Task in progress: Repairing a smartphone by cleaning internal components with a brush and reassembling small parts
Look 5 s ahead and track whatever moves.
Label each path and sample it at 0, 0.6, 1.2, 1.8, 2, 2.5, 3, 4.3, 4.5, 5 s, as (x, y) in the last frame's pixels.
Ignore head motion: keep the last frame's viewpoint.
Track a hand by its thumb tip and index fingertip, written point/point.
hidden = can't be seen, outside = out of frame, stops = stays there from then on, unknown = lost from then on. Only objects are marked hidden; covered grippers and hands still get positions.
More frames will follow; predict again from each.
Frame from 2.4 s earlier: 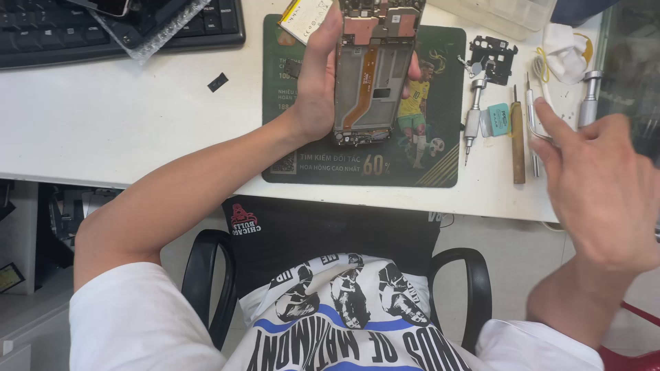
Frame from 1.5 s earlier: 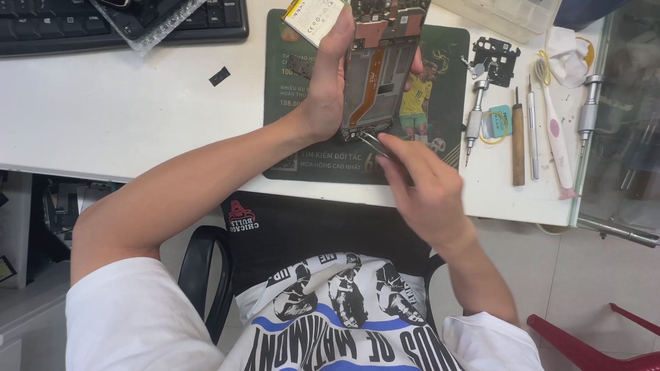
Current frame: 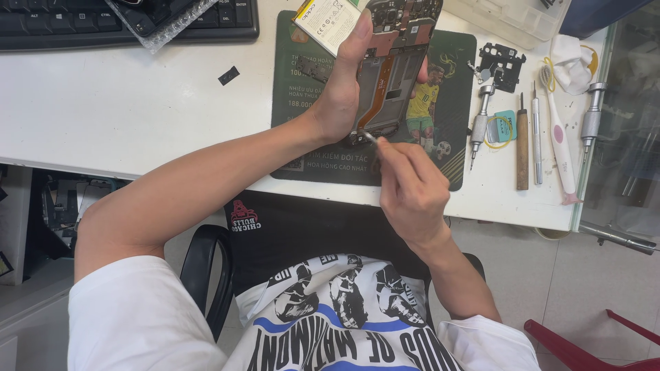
opened smartphone frame with orange flex cable: (392, 68) (387, 67) (376, 63) (380, 66) (380, 65) (380, 63) (387, 74) (380, 69) (381, 67) (383, 72)
curved metal tweezers: (377, 143) (419, 139) (574, 152) (455, 145) (496, 136) (489, 139) (474, 144) stops
left hand: (370, 23)/(424, 69) (360, 15)/(430, 57) outside/(419, 44) (345, 0)/(420, 48) (345, 1)/(421, 42) outside/(420, 37) (354, 6)/(416, 67) (348, 3)/(407, 65) (343, 1)/(408, 66) (349, 3)/(410, 75)
right hand: (385, 145)/(381, 146) (427, 143)/(421, 137) (567, 127)/(586, 130) (452, 140)/(451, 133) (486, 120)/(489, 114) (410, 127)/(410, 125) (368, 124)/(370, 134) (370, 125)/(376, 133) (363, 132)/(371, 129) (352, 140)/(362, 131)

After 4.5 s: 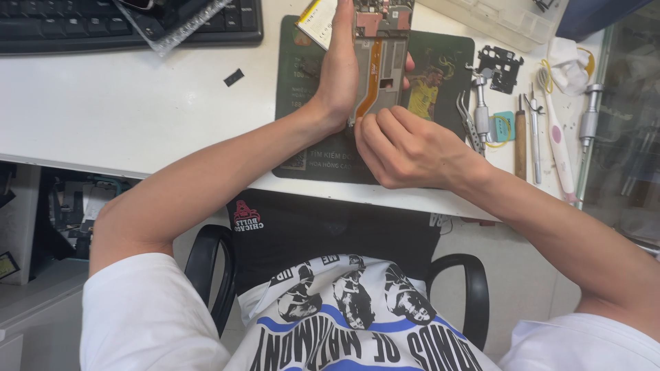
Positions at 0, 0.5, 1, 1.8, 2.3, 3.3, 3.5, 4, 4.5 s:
left hand: outside/(407, 63) (349, 0)/(409, 71) (346, 4)/(412, 52) (350, 5)/(414, 57) (349, 5)/(413, 68) outside/(410, 43) outside/(412, 42) (346, 1)/(419, 41) outside/(414, 43)
right hand: (364, 127)/(371, 125) (353, 136)/(363, 127) (370, 126)/(376, 129) (377, 123)/(381, 126) (383, 130)/(384, 115) (374, 145)/(383, 140) (382, 134)/(387, 134) (374, 138)/(385, 135) (375, 138)/(386, 135)

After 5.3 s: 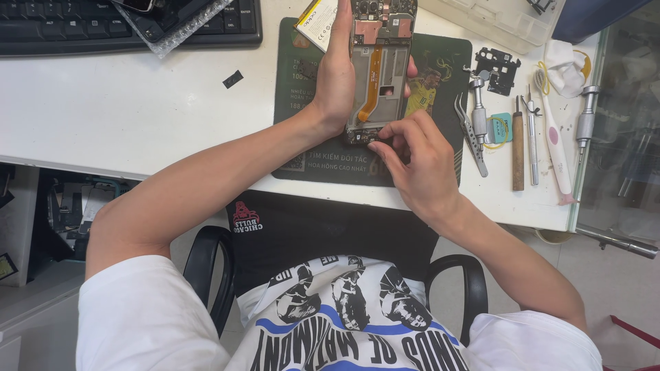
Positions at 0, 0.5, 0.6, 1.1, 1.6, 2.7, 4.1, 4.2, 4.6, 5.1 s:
opened smartphone frame with orange flex cable: (378, 70) (379, 74) (378, 73) (376, 67) (376, 67) (381, 72) (373, 68) (373, 68) (372, 119) (390, 121)
small black circuit board: (362, 135) (365, 139) (364, 138) (364, 135) (365, 135) (363, 140) (362, 136) (362, 136) (334, 160) (347, 147)
left hand: (341, 2)/(409, 47) (342, 4)/(407, 66) (340, 4)/(407, 62) (336, 2)/(406, 47) (335, 4)/(408, 47) (336, 7)/(419, 39) (330, 2)/(403, 45) (333, 1)/(405, 47) (404, 27)/(361, 72) (395, 173)/(393, 63)
right hand: (373, 141)/(385, 138) (378, 143)/(389, 140) (377, 143)/(387, 140) (378, 141)/(388, 134) (381, 148)/(380, 148) (404, 156)/(382, 141) (387, 168)/(384, 136) (432, 152)/(439, 126) (465, 131)/(472, 116) (487, 121)/(486, 121)

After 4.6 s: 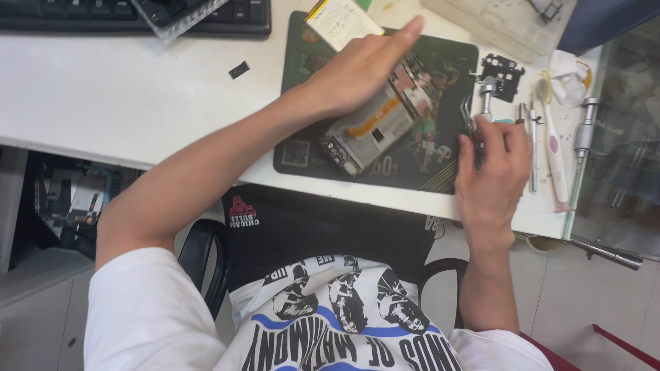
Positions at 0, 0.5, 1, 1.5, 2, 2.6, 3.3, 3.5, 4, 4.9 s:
opened smartphone frame with orange flex cable: (379, 117) (396, 121) (411, 139) stops
curved metal tweezers: (473, 132) (492, 131) (393, 145) (397, 137) (388, 133) (394, 134) (388, 147) (386, 149) (379, 150) (379, 146)
small black circuit board: (339, 157) (352, 145) (363, 135) (366, 131) stops
left hand: (418, 27)/(371, 70) (398, 173)/(402, 63) (371, 167)/(375, 83) (375, 171)/(375, 81) (374, 172)/(376, 82) (375, 171)/(377, 83) (375, 172)/(376, 83) (374, 170)/(376, 83) (373, 171)/(377, 84) (373, 170)/(378, 91)
right hand: (467, 135)/(476, 121) (491, 126)/(490, 127) (381, 143)/(384, 141) (389, 137)/(389, 138) (389, 136)/(390, 132) (388, 135)/(389, 131) (384, 155)/(387, 149) (379, 153)/(383, 151) (379, 149)/(380, 144) (380, 149)/(381, 143)

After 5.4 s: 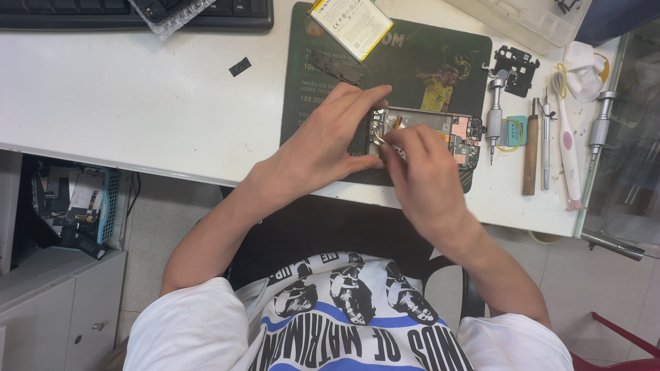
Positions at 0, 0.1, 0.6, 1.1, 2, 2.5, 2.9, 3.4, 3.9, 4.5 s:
curved metal tweezers: (399, 153) (399, 152) (397, 158) (397, 153) (425, 153) (423, 148) (403, 142) stops
left hand: (380, 164)/(389, 91) (381, 164)/(390, 92) (382, 164)/(386, 97) (386, 163)/(388, 102) (377, 131)/(380, 121) (377, 138)/(382, 116) (375, 137)/(386, 114) (378, 129)/(382, 121) (365, 110)/(378, 125) (364, 112)/(384, 119)
right hand: (389, 146)/(390, 141) (390, 147)/(389, 141) (387, 151)/(397, 154) (392, 149)/(397, 152) (411, 148)/(411, 143) (405, 141)/(405, 134) (404, 141)/(402, 137) (404, 138)/(405, 135) (406, 137)/(407, 142) (416, 134)/(410, 143)

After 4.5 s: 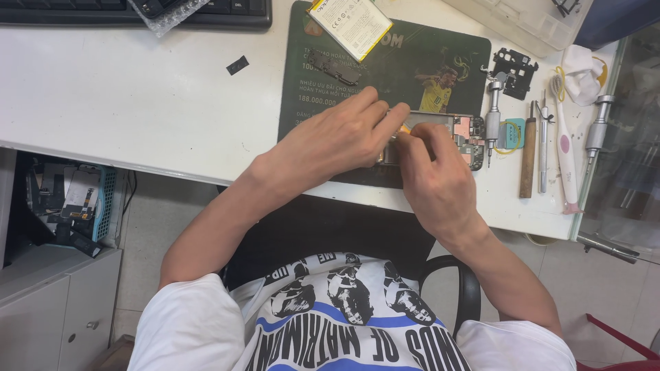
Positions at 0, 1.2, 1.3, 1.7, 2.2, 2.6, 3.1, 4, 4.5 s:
curved metal tweezers: (398, 140) (420, 149) (419, 149) (418, 149) (418, 149) (418, 165) (414, 168) (471, 154) (420, 152)
small black circuit board: hidden hidden (390, 127) (390, 127) (384, 131) hidden hidden (416, 157) (419, 174)
left hand: (362, 113)/(382, 121) (377, 133)/(364, 130) (378, 145)/(366, 143) (374, 118)/(379, 118) (379, 144)/(380, 113) (384, 135)/(391, 119) (392, 127)/(389, 123) (390, 135)/(381, 152) (394, 151)/(382, 170)
right hand: (414, 136)/(407, 146) (419, 146)/(412, 144) (419, 146)/(414, 144) (416, 147)/(411, 143) (420, 148)/(411, 146) (417, 160)/(408, 157) (411, 164)/(407, 164) (459, 140)/(460, 135) (414, 145)/(415, 138)

